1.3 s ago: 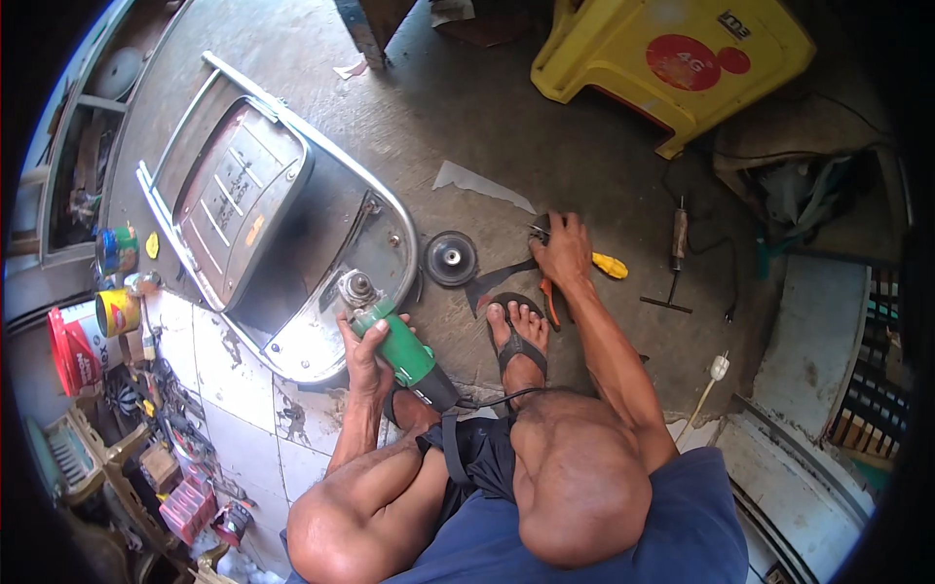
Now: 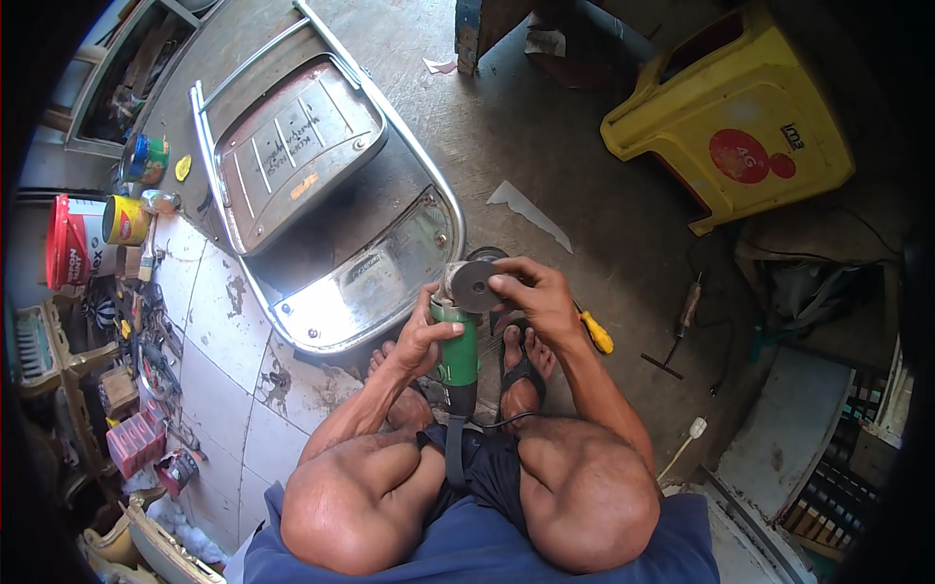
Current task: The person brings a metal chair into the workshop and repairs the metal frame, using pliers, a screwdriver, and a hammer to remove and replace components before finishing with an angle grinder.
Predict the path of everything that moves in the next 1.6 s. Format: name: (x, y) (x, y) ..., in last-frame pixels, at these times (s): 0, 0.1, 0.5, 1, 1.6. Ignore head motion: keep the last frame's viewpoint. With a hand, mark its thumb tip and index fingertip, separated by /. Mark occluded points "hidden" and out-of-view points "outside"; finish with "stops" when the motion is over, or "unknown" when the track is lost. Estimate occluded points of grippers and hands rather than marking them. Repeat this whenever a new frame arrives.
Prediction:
small dark cutting disc: (478, 286) (469, 286) (467, 289) (458, 284) (468, 282)
right hand: (496, 279)/(492, 267) (487, 278)/(485, 267) (481, 281)/(483, 275) (535, 284)/(536, 267) (475, 299)/(477, 280)

